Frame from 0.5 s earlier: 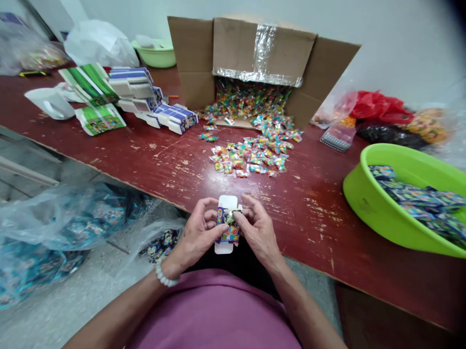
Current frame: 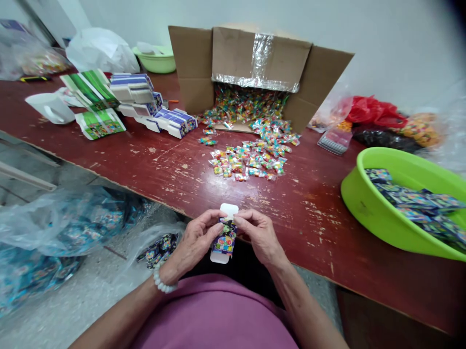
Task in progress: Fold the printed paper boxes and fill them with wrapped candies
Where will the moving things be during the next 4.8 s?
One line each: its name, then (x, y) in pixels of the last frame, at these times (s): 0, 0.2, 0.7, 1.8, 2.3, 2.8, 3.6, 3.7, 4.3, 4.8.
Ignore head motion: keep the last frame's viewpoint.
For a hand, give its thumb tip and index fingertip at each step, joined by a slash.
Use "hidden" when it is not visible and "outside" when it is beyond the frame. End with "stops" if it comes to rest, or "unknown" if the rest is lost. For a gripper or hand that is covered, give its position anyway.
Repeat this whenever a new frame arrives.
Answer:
small printed paper box: (225, 236) (227, 237) (228, 236) (226, 236) (224, 235) (223, 235) (217, 231) (210, 235) (210, 213) (221, 230)
wrapped candy: hidden hidden hidden hidden hidden hidden hidden (241, 175) (238, 203) (228, 214)
left hand: (225, 225)/(230, 219) (228, 227)/(234, 222) (229, 228)/(231, 220) (228, 211)/(242, 228) (227, 211)/(235, 238) (227, 211)/(238, 226) (223, 222)/(225, 219) (219, 229)/(215, 221) (206, 212)/(196, 210) (224, 244)/(231, 224)
right hand: (235, 219)/(236, 223) (237, 221)/(239, 209) (234, 219)/(238, 224) (235, 218)/(235, 221) (231, 216)/(232, 218) (229, 215)/(230, 218) (235, 184)/(235, 173) (233, 187)/(236, 176) (247, 198)/(247, 197) (240, 210)/(239, 211)

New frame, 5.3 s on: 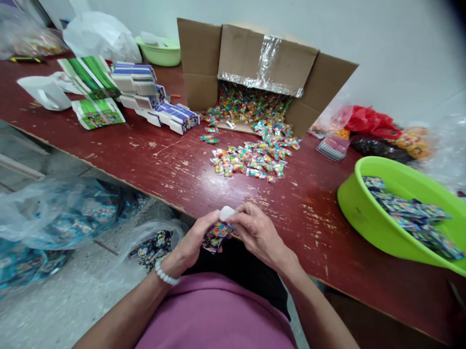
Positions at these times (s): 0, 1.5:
right hand: (235, 222)/(227, 224) (220, 221)/(221, 226)

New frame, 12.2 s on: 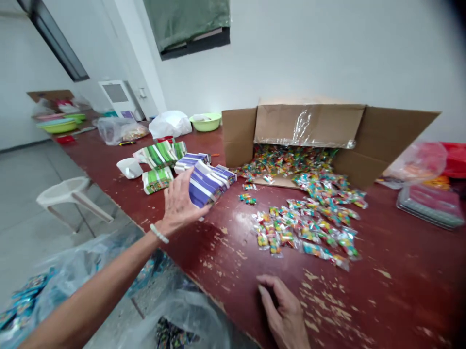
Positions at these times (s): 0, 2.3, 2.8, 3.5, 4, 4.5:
stack of flat purple boxes: (207, 184) (243, 276) (246, 277) (249, 281) (251, 282) (255, 277)
red-handled scissors: hidden hidden hidden outside outside (277, 341)
left hand: (210, 204)/(193, 168) (232, 266)/(235, 256) (228, 266)/(234, 258) (240, 264)/(240, 266) (241, 269)/(243, 270) (245, 267)/(246, 266)

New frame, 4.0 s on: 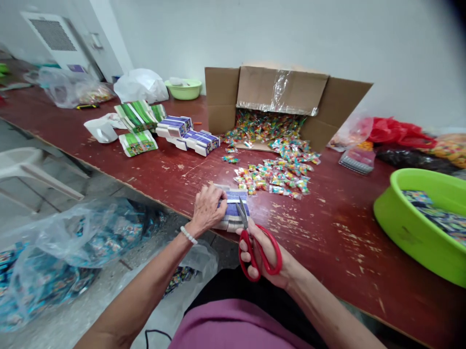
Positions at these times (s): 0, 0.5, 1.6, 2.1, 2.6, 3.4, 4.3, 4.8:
stack of flat purple boxes: (232, 208) (234, 205) (233, 205) (232, 205) (232, 205) (229, 207) (241, 214) (242, 215)
red-handled scissors: (253, 242) (249, 232) hidden hidden hidden hidden hidden hidden
left hand: (224, 200)/(225, 202) (227, 199)/(227, 199) (226, 185)/(225, 184) (236, 182)/(230, 186) (229, 182)/(228, 191) (226, 182)/(227, 189) (228, 181)/(229, 184) (229, 202)/(224, 185)
right hand: (247, 217)/(238, 232) (238, 213)/(234, 230) unknown

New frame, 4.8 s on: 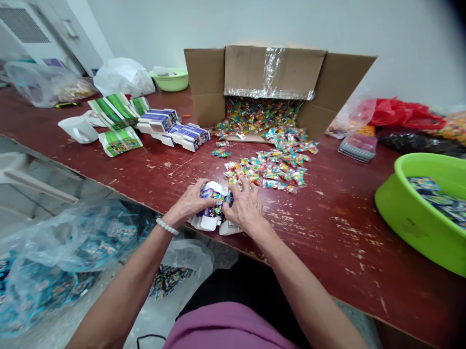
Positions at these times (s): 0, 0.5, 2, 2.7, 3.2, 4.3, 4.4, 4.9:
stack of flat purple boxes: (232, 215) (233, 212) (260, 216) (210, 204) (201, 195) (205, 201) (212, 202) (212, 192)
stack of flat purple boxes: (210, 207) (202, 208) (186, 186) (181, 180) (184, 180) (186, 192) (186, 193) (183, 166)
left hand: (217, 202)/(212, 183) (201, 203)/(200, 185) (183, 186)/(166, 181) (184, 178)/(158, 178) (186, 176)/(171, 172) unknown
right hand: (227, 204)/(229, 189) (230, 206)/(236, 184) (250, 207)/(260, 192) (215, 191)/(211, 189) (205, 183)/(201, 182) (207, 189)/(209, 183) (213, 192)/(219, 180) (213, 185)/(227, 174)

